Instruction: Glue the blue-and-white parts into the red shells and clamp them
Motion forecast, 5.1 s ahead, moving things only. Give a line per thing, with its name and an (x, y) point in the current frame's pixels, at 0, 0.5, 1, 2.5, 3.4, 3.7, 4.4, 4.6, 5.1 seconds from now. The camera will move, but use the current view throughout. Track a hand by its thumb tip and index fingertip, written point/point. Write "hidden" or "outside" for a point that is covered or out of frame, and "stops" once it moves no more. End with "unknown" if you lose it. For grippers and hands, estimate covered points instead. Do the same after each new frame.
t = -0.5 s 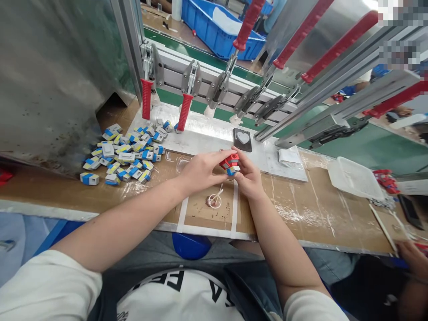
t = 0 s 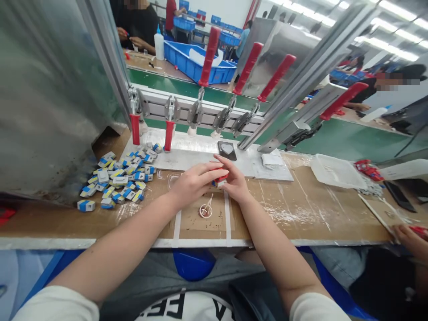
red plastic shell: (221, 175) (232, 156) (232, 143) (233, 143) (230, 138) (231, 140) (233, 144) stops
blue-and-white part: (219, 183) (228, 165) hidden hidden hidden hidden hidden hidden hidden
red-handled toggle clamp: (277, 78) (277, 78) (277, 78) (252, 136) (243, 143) stops
left hand: (215, 181)/(229, 172) (226, 166)/(237, 151) (237, 148)/(233, 142) (230, 146)/(231, 141) (231, 145)/(234, 137) unknown
right hand: (218, 187)/(219, 159) (229, 164)/(223, 158) (261, 142)/(254, 138) (239, 154)/(239, 158) (230, 161)/(228, 152) (237, 162)/(239, 160) (252, 165)/(249, 164) (251, 168)/(247, 165) (245, 170)/(242, 167)

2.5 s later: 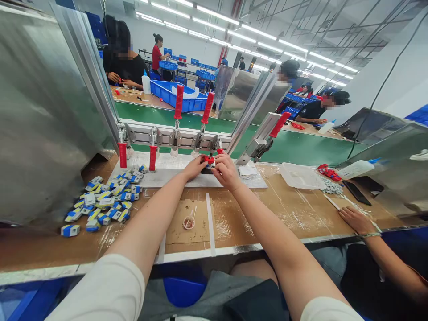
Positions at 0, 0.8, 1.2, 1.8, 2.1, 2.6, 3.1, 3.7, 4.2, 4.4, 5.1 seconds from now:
red plastic shell: hidden hidden hidden hidden hidden outside (148, 229) (186, 184) (188, 189) (188, 189) (190, 193)
thin glue stick: hidden hidden hidden hidden hidden hidden hidden (192, 214) (195, 217) (196, 218) (201, 187)
right hand: (212, 169)/(214, 173) (206, 176)/(204, 168) (214, 176)/(215, 174) (225, 177)/(223, 176) (225, 180)/(223, 178) (220, 182)/(219, 180) (207, 181)/(206, 183) (188, 216)/(201, 215) (193, 217)/(204, 216) (194, 216)/(207, 213) (203, 183)/(212, 193)

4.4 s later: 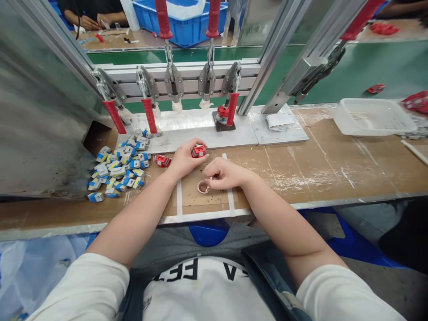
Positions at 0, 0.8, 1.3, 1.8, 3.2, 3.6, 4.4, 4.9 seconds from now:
blue-and-white part: hidden hidden hidden hidden hidden (166, 138) (216, 134) (214, 139)
thin glue stick: (209, 183) (213, 147) (212, 150) (214, 149) hidden hidden hidden hidden
left hand: (206, 156)/(206, 148) (205, 162)/(209, 156) stops
right hand: (207, 181)/(222, 177) (215, 141)/(228, 153) (212, 144)/(224, 154) (217, 145)/(230, 152) (145, 158)/(142, 159) (164, 145)/(161, 132) (220, 133)/(215, 123) (211, 142)/(207, 135)

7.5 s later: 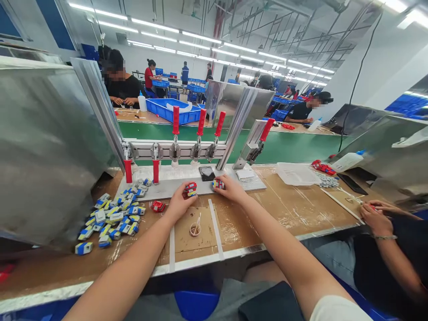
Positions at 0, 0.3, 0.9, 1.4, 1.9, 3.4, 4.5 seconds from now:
red plastic shell: (219, 183) (238, 168) hidden hidden hidden hidden hidden
red plastic shell: (189, 189) (190, 188) (200, 183) (207, 166) (208, 166) (205, 167) (209, 169)
red plastic shell: (158, 206) (158, 206) (158, 206) (158, 206) (158, 206) (158, 206) (191, 199)
red-handled toggle clamp: (220, 124) (220, 124) (220, 124) (219, 123) (224, 145) (213, 163) (215, 168)
left hand: (199, 197)/(195, 184) (195, 188)/(194, 182) (204, 186)/(198, 176) (212, 168)/(208, 161) (210, 169)/(209, 163) (209, 173)/(209, 164) (190, 205)/(194, 193)
right hand: (214, 189)/(214, 181) (228, 171)/(231, 166) (235, 175)/(234, 168) (225, 101)/(218, 108) (226, 137)/(231, 149) (204, 181)/(207, 183) (195, 222)/(207, 223)

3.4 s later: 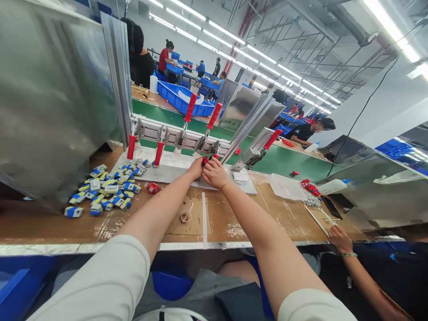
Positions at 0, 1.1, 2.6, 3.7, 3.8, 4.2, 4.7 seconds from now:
red plastic shell: (153, 188) (188, 189) stops
thin glue stick: hidden (191, 211) (201, 187) (197, 188) stops
left hand: (209, 168)/(210, 159) (185, 194)/(191, 183) (190, 196)/(193, 189) stops
right hand: (202, 175)/(205, 176) (187, 210)/(198, 213) (209, 182)/(209, 195) (201, 183)/(207, 193) (201, 183)/(208, 194) stops

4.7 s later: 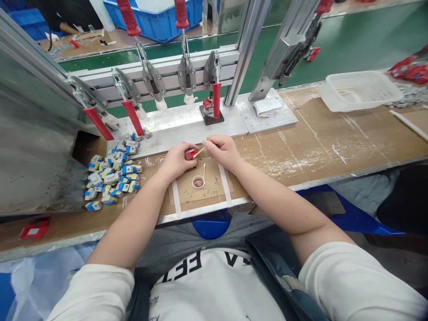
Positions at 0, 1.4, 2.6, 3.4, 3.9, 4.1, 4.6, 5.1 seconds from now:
red plastic shell: (208, 104) (208, 104) (208, 104) (208, 104) (208, 104) (198, 125) hidden hidden
red plastic shell: (190, 154) (184, 149) (184, 152) (180, 152) (178, 142) (173, 140) (173, 136) (210, 110)
blue-and-white part: hidden (146, 140) (188, 148) (184, 148) (183, 142) (179, 143) hidden hidden
red-handled toggle clamp: (217, 101) (217, 101) (217, 101) (213, 105) outside outside stops
left hand: (195, 161)/(198, 150) (191, 149)/(190, 146) (192, 162)/(189, 160) (183, 137)/(190, 146) (189, 143)/(186, 138) (187, 147)/(183, 132) (180, 135)/(182, 125) (213, 113)/(211, 105)
right hand: (200, 144)/(217, 153) (140, 146)/(145, 136) (190, 151)/(184, 147) (222, 89)/(220, 105) outside/(224, 5) (193, 131)/(194, 125) (198, 133)/(192, 131) outside

